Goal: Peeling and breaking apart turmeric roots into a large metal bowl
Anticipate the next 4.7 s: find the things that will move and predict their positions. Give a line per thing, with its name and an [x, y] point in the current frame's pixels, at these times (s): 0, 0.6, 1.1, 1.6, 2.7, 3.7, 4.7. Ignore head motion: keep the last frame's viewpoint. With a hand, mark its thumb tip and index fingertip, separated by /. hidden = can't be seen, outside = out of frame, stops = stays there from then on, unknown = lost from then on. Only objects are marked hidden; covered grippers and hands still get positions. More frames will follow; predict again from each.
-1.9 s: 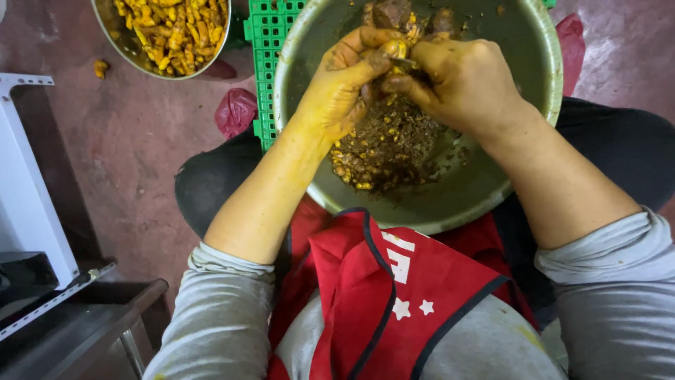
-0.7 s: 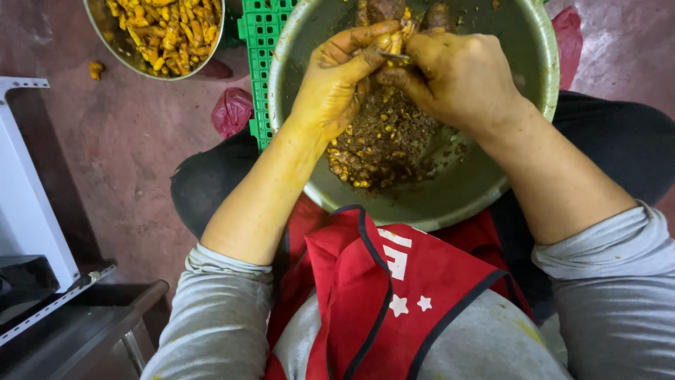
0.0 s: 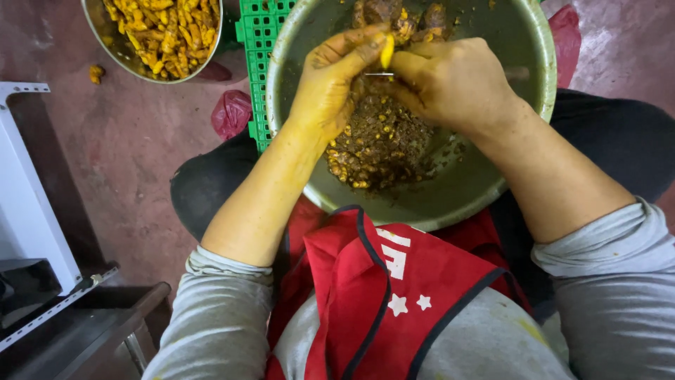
small paring knife: [384, 74] [396, 36] [397, 33] [385, 66] [396, 32] [411, 8] [396, 37]
left hand: [379, 45]/[383, 29] [379, 56]/[376, 35] [381, 54]/[383, 36] [378, 48]/[381, 36] [383, 55]/[385, 36] [388, 60]/[395, 31] [369, 43]/[373, 22]
right hand: [382, 84]/[402, 67] [381, 73]/[419, 46] [382, 72]/[422, 46] [383, 77]/[411, 68] [386, 72]/[415, 45] [419, 34]/outside [399, 60]/[417, 49]

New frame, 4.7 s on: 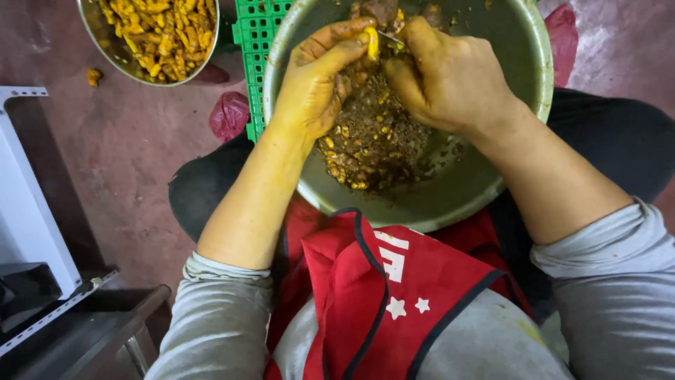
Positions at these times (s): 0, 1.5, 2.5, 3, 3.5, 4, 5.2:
small paring knife: [391, 38] hidden [403, 53] [391, 55] [392, 62] [396, 71] [395, 60]
left hand: [365, 44]/[369, 23] [350, 39]/[359, 35] [371, 96]/[364, 85] [377, 71]/[385, 58] [376, 75]/[385, 58] [376, 77]/[388, 60] [376, 76]/[386, 49]
right hand: [395, 61]/[413, 50] [424, 111]/[448, 75] [396, 101]/[410, 58] [389, 88]/[392, 45] [381, 90]/[410, 70] [375, 95]/[408, 74] [384, 85]/[409, 65]

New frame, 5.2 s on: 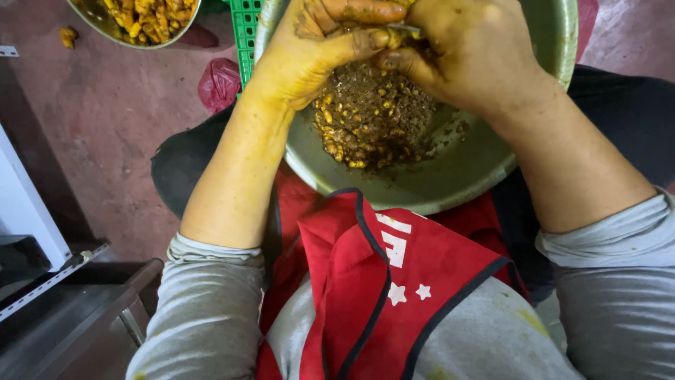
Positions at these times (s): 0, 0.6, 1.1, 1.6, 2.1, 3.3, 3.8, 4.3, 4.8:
small paring knife: [405, 28] [410, 25] [402, 42] [405, 38] [400, 37] [407, 10] [404, 22] stops
small turmeric root piece: [393, 38] [395, 36] [394, 33] [398, 28] [394, 23] [388, 13] [391, 10] [387, 10] [392, 11]
left hand: [385, 45]/[397, 13] [384, 37]/[393, 11] [388, 40]/[394, 19] [387, 34]/[395, 11] [386, 30]/[391, 9] [382, 21]/outside [381, 20]/[383, 1] [378, 18]/outside [383, 24]/[386, 8]
right hand: [391, 57]/[420, 34] [385, 57]/[422, 39] [388, 59]/[422, 40] [391, 55]/[420, 45] [394, 50]/[415, 31] [392, 41]/[411, 7] [392, 32]/[407, 13] unknown

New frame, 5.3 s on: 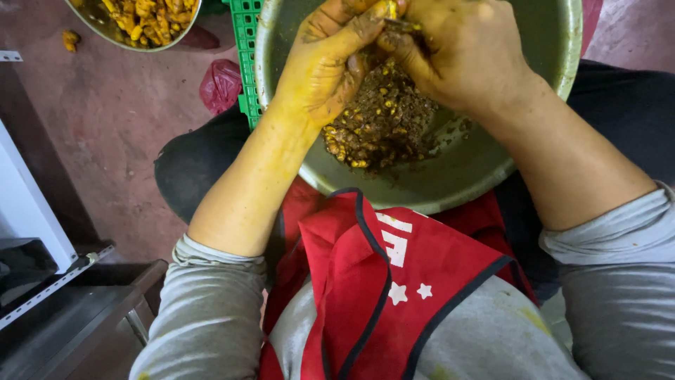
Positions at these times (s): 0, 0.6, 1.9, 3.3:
small paring knife: [405, 25] [404, 12] hidden [410, 41]
left hand: [381, 23]/outside [381, 19]/outside [383, 20]/outside [322, 37]/[310, 38]
right hand: [390, 36]/[411, 22] [395, 37]/[417, 9] [392, 40]/[429, 19] [412, 58]/[423, 30]

